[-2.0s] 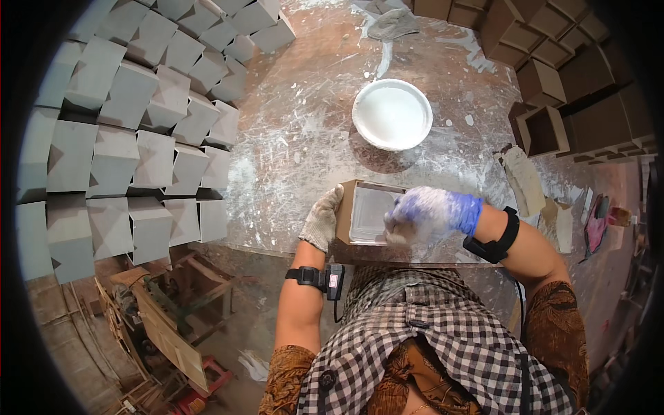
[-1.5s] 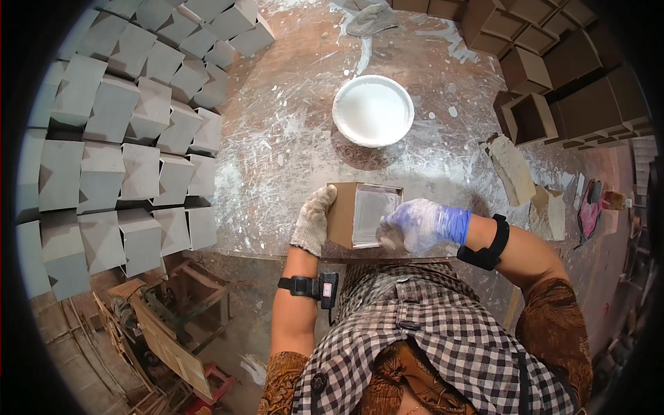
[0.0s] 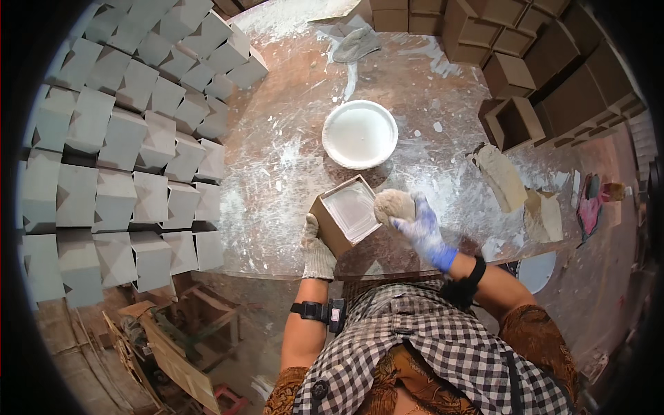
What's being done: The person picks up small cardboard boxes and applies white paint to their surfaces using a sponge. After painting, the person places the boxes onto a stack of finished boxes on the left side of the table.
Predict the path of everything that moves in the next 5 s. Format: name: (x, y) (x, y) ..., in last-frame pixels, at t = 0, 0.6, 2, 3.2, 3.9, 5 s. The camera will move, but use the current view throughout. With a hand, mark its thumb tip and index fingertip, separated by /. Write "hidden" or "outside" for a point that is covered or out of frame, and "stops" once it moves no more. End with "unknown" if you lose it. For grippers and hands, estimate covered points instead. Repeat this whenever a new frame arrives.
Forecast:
paint-soaked sponge wad: (393, 206) (403, 224) (355, 222) (397, 173) (404, 231) (369, 192)
left hand: (308, 215)/(323, 210) (312, 203)/(328, 202) (317, 191)/(332, 193) (316, 186)/(330, 189) (318, 185)/(332, 187) (322, 186)/(335, 186)
right hand: (390, 219)/(402, 195) (401, 220)/(414, 211) (362, 232)/(363, 200) (398, 191)/(409, 165) (407, 242)/(415, 216) (367, 196)/(374, 180)

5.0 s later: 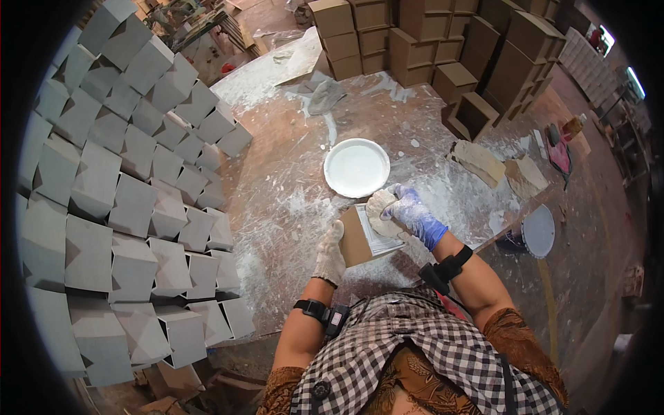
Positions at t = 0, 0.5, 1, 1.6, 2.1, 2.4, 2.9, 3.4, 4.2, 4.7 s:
small cardboard box: (366, 234) (369, 231) (358, 229) (377, 232) (378, 237) (378, 240) (382, 237) (381, 235) (381, 236) (389, 227)
paint-soaked sponge wad: (382, 211) (402, 231) (403, 204) (396, 205) (405, 221) (401, 222) (414, 229) (411, 235) (382, 211) (374, 190)
left hand: (337, 221)/(346, 221) (340, 219)/(346, 218) (338, 225)/(343, 220) (373, 248)/(374, 232) (367, 236)/(377, 232) (381, 246)/(383, 239) (388, 250)/(385, 237) (389, 257)/(382, 247) (391, 246)/(387, 240) (391, 237)/(388, 235)
right hand: (382, 215)/(382, 201) (411, 238)/(404, 216) (407, 215)/(411, 191) (408, 215)/(400, 192) (414, 220)/(414, 219) (416, 209)/(411, 210) (419, 204)/(407, 205) (420, 215)/(418, 215) (396, 217)/(384, 206) (383, 193)/(375, 186)

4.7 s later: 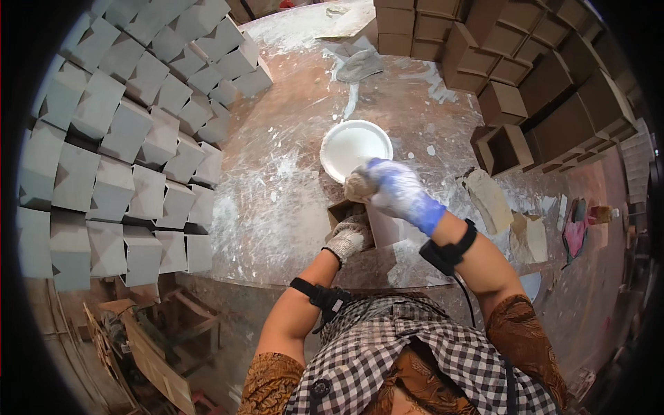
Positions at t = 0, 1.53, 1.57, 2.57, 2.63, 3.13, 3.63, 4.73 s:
small cardboard box: (370, 222) (358, 225) (358, 224) (355, 224) (354, 227) (356, 219) (356, 217) (356, 223)
paint-soaked sponge wad: (359, 186) (384, 262) (389, 270) (360, 190) (359, 200) (404, 243) (387, 247) (378, 201)
left hand: (367, 233)/(367, 229) (356, 246)/(357, 231) (355, 246)/(357, 230) (353, 238)/(355, 229) (353, 236)/(356, 229) (354, 225)/(361, 223) (357, 220)/(365, 217) (357, 233)/(362, 227)
right hand: (368, 193)/(363, 182) (399, 244)/(401, 248) (402, 250)/(402, 252) (366, 200)/(367, 190) (365, 213)/(366, 204) (404, 252)/(406, 231) (399, 245)/(402, 246) (388, 212)/(393, 209)

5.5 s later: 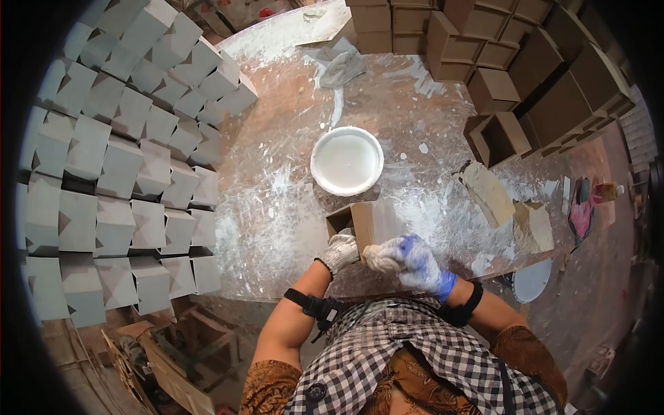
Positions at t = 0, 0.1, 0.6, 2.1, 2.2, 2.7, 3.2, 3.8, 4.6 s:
small cardboard box: (364, 226) (362, 228) (365, 232) (363, 226) (365, 227) (361, 225) (358, 227) (365, 246) (367, 235)
paint-soaked sponge wad: (380, 258) (374, 232) (365, 215) (390, 248) (399, 275) (394, 243) (360, 229) (382, 231) (390, 261)
left hand: (364, 252)/(362, 240) (369, 251)/(366, 245) (371, 243)/(369, 232) (368, 249)/(366, 235) (367, 247)/(363, 235) (366, 243)/(365, 234) (359, 239)/(360, 233) (355, 247)/(361, 239) (365, 251)/(366, 243)
right hand: (386, 254)/(388, 250) (392, 227)/(397, 231) (379, 228)/(377, 217) (400, 253)/(398, 256) (405, 267)/(402, 271) (409, 246)/(411, 253) (370, 229)/(373, 231) (399, 239)/(388, 229) (395, 269)/(402, 268)

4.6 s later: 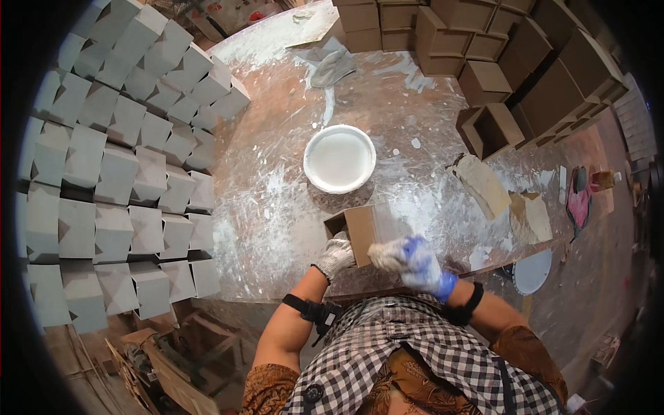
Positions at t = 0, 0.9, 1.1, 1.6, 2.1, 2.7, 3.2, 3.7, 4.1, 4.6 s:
paint-soaked sponge wad: (385, 256) (375, 260) (364, 209) (360, 205) (377, 264) (369, 252) (390, 230) (412, 256) (384, 222) (381, 212)
right hand: (390, 264)/(398, 264) (378, 273)/(380, 266) (375, 229)/(372, 219) (373, 215)/(370, 208) (393, 272)/(384, 263) (387, 257)/(380, 254) (400, 237)/(400, 239) (415, 264)/(416, 250) (390, 233)/(390, 224) (387, 221)/(383, 223)

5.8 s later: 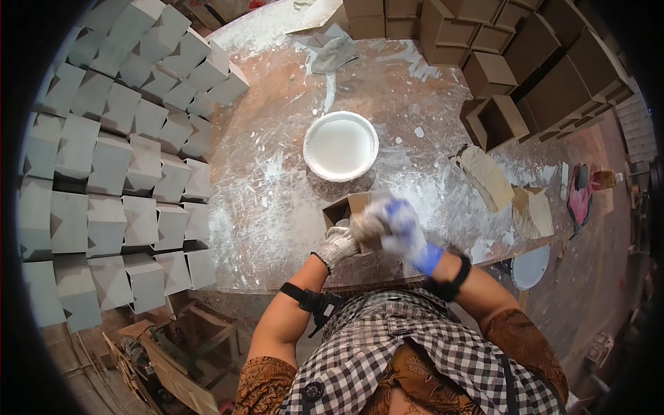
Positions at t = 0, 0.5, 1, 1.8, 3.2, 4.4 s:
small cardboard box: (357, 219) (361, 221) (363, 211) (371, 218) (359, 221) (354, 221)
paint-soaked sponge wad: (366, 225) (359, 211) (370, 232) (366, 189) (360, 186) (433, 201)
left hand: (364, 239)/(360, 235) (368, 241)/(366, 225) (374, 239)/(372, 227) (375, 228)/(370, 222) (358, 232)/(360, 223) (347, 240)/(349, 226)
right hand: (374, 231)/(381, 225) (371, 224)/(382, 218) (384, 238)/(378, 229) (375, 198)/(369, 184) (366, 193)/(365, 185) (432, 212)/(437, 193)

